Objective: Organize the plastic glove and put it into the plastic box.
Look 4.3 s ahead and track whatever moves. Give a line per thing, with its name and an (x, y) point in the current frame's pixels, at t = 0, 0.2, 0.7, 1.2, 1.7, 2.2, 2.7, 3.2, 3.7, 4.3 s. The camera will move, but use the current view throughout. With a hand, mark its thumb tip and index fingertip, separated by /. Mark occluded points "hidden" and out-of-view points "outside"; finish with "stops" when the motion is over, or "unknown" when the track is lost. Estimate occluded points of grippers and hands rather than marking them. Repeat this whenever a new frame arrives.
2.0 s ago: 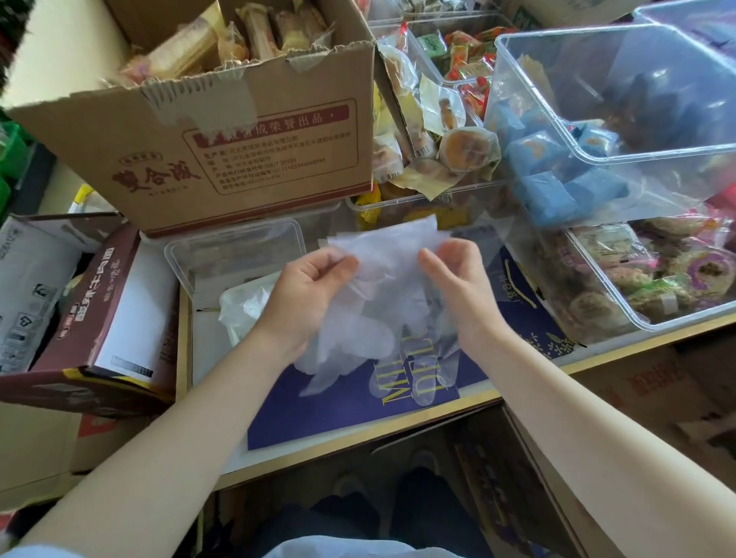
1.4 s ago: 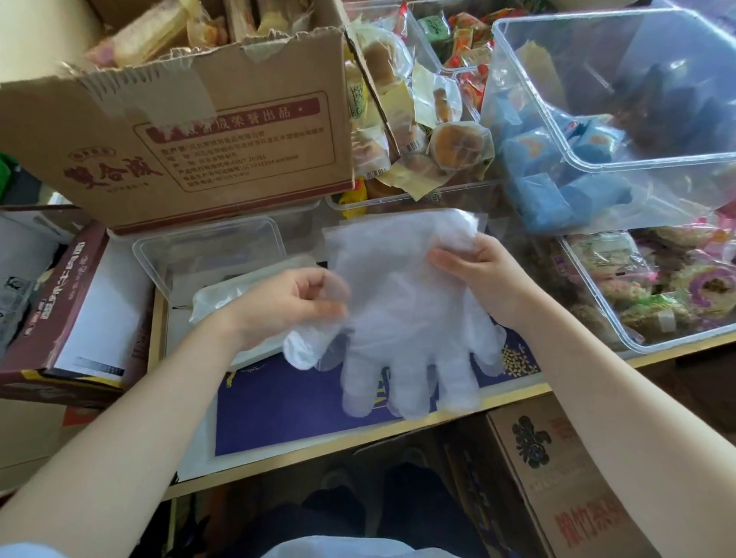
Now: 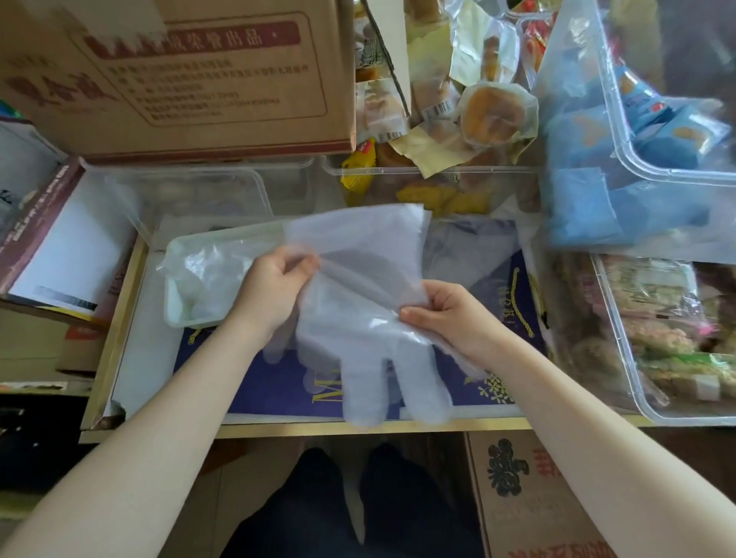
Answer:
stack of clear plastic gloves: (362, 305) (346, 314) (299, 367) (324, 313) (381, 368) (387, 360) (384, 330) (402, 295) (409, 321) (380, 323)
single clear plastic glove: hidden hidden (385, 321) (419, 275) (405, 393) (389, 364) (383, 329) hidden hidden hidden
left hand: (315, 256)/(323, 256) (298, 259)/(295, 286) (288, 291)/(289, 304) (285, 246)/(293, 265) (357, 287)/(365, 303) (367, 298)/(368, 303) (355, 289)/(368, 285) (312, 232)/(372, 255) (347, 314)/(334, 320) (362, 271)/(368, 269)
right hand: (396, 312)/(391, 310) (386, 338)/(380, 334) (416, 291)/(437, 272) (464, 244)/(466, 251) (402, 299)/(396, 307) (408, 289)/(405, 302) (401, 313)/(393, 301) (420, 294)/(414, 298) (431, 302)/(425, 311) (466, 265)/(490, 239)

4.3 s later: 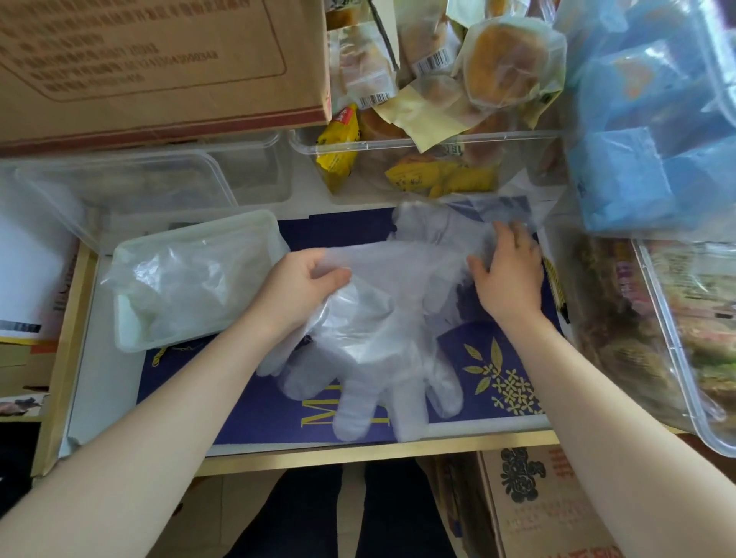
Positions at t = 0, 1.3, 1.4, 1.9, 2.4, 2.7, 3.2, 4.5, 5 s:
stack of clear plastic gloves: (374, 334) (326, 371) (316, 362) (292, 344) (277, 309) (291, 300) (282, 344) (332, 322) (376, 316)
single clear plastic glove: (466, 236) (391, 272) (400, 264) (388, 258) (439, 237) (479, 231) (501, 268) stops
left hand: (349, 271)/(356, 269) (297, 306)/(305, 312) (288, 300)/(296, 311) (272, 286)/(284, 286) (247, 262)/(240, 269) (252, 236)/(264, 249) (267, 257)/(293, 268) (300, 238)/(320, 245) (320, 281)/(324, 277)
right hand: (472, 253)/(500, 221) (453, 293)/(454, 293) (478, 291)/(479, 280) (385, 264)/(380, 270) (459, 256)/(439, 272) (450, 255)/(439, 279) (302, 248)/(292, 260) (367, 300)/(364, 282) (419, 276)/(405, 279)

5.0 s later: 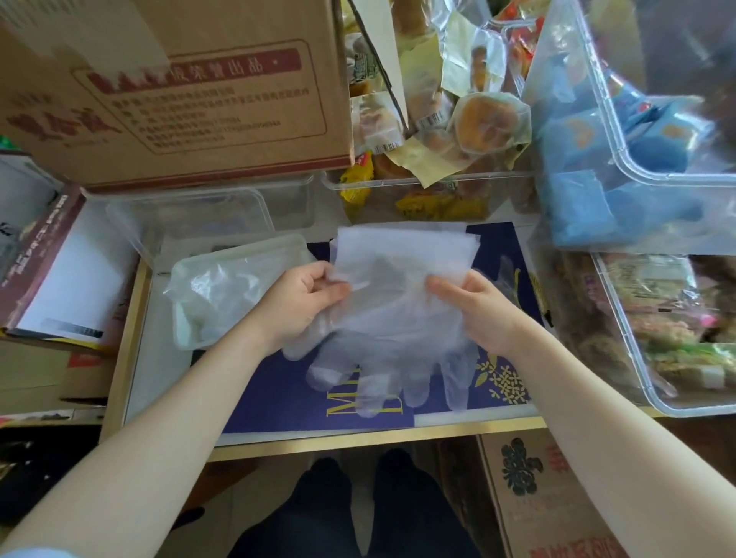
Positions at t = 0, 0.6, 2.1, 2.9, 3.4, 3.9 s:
stack of clear plastic gloves: (393, 313) (368, 331) (371, 322) stops
single clear plastic glove: (500, 276) (468, 275) (384, 367) (412, 345) (391, 317) (386, 335)
left hand: (348, 287)/(352, 284) (324, 282)/(323, 291) (337, 356)/(334, 353) (377, 336)/(356, 273) (311, 284)/(312, 292) (376, 285)/(354, 255)
right hand: (427, 280)/(416, 283) (469, 331)/(496, 297) (410, 314)/(410, 322) (402, 262)/(400, 291) (412, 254)/(414, 264) (403, 256)/(424, 228)

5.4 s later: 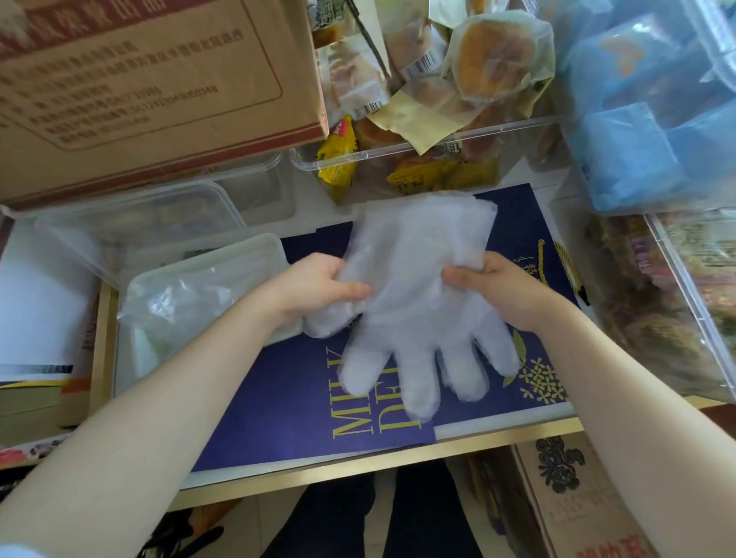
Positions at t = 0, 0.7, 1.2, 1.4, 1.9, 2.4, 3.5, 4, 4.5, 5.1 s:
stack of clear plastic gloves: (416, 293) (436, 284) (439, 267) (429, 307) (397, 306) (349, 355) (181, 321) (184, 317) (199, 310) (205, 307)
left hand: (371, 290)/(363, 292) (383, 264)/(385, 268) (366, 259)/(376, 257) (328, 238)/(388, 265) (385, 279)/(382, 252) (351, 285)/(340, 243) (157, 281)/(151, 295) (156, 268)/(160, 261) (208, 364)/(188, 340) (205, 325)/(189, 333)
right hand: (442, 272)/(429, 274) (453, 289)/(445, 284) (480, 275)/(469, 269) (502, 285)/(466, 294) (418, 288)/(416, 265) (352, 301)/(384, 308) (263, 263)/(276, 266) (243, 281)/(260, 238) (276, 278)/(268, 259) (242, 310)/(268, 305)

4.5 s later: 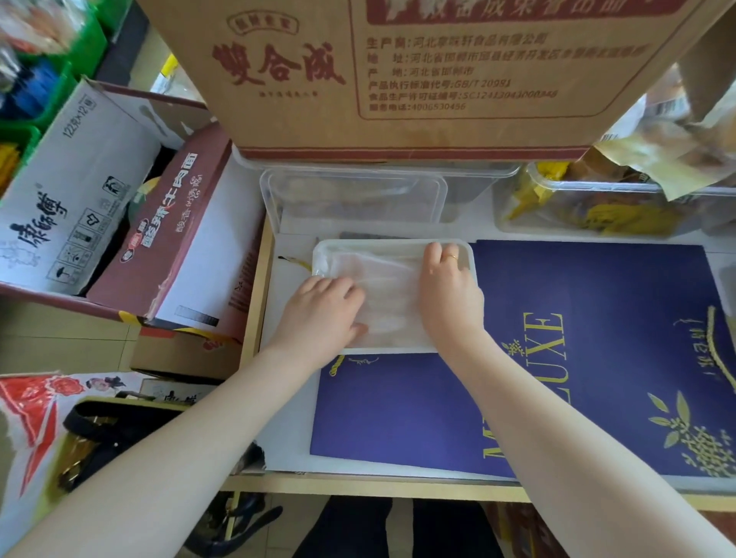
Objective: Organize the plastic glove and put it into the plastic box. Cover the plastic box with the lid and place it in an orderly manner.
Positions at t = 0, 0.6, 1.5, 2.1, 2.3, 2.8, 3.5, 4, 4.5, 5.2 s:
stack of clear plastic gloves: (385, 299) (394, 298) (393, 299) (395, 314) stops
white rectangular plastic box: (391, 297) (391, 297) (391, 297) (391, 297) (391, 297) (391, 297) (391, 297) (391, 297) (391, 297) (393, 315)
clear plastic lid: (353, 201) (353, 201) (351, 201) (386, 301) (392, 306) (400, 296) (396, 309) (406, 303) (409, 294) (393, 314)
left hand: (353, 351)/(340, 322) (374, 313)/(345, 315) (336, 323)/(337, 305) (263, 273)/(274, 262) (373, 333)/(371, 285) (372, 312)/(369, 287) (383, 352)/(377, 320) (351, 367)/(364, 367) (371, 341)/(362, 344) (315, 321)/(309, 302)
right hand: (448, 283)/(439, 260) (412, 307)/(421, 306) (423, 210)/(428, 208) (476, 319)/(466, 311) (474, 314)/(467, 305) (469, 362)/(446, 358) (487, 309)/(489, 306) (499, 306)/(490, 324) (500, 317)/(492, 342) (474, 326)/(478, 339)

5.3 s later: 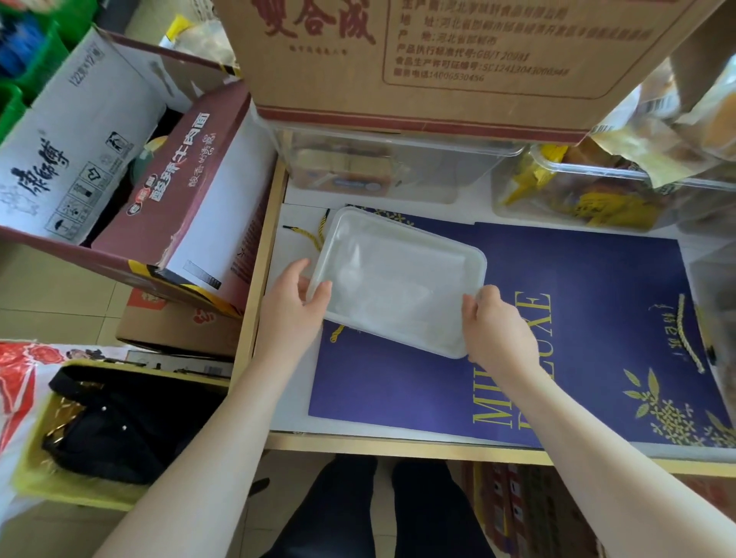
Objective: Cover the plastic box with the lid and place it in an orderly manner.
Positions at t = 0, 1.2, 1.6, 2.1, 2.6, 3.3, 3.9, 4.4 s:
stack of clear plastic gloves: (397, 282) (397, 300) (395, 299) (395, 301) (395, 299) (395, 304) stops
white rectangular plastic box: (397, 282) (399, 300) stops
clear plastic lid: (398, 281) (402, 296) (402, 295) (404, 297) (403, 296) (403, 300) (399, 298) (397, 301)
left hand: (325, 276)/(310, 251) (347, 244)/(352, 220) (328, 219)/(360, 238) (351, 238)/(335, 220) (349, 235)/(356, 234) (346, 240)/(341, 234) (334, 240)/(349, 217) (329, 273)/(327, 284)
right hand: (472, 295)/(479, 311) (390, 237)/(389, 221) (377, 221)/(380, 215) (379, 221)/(381, 220) (383, 216)/(378, 218) (371, 217)/(372, 220) (485, 265)/(472, 275) (481, 279)/(466, 305)

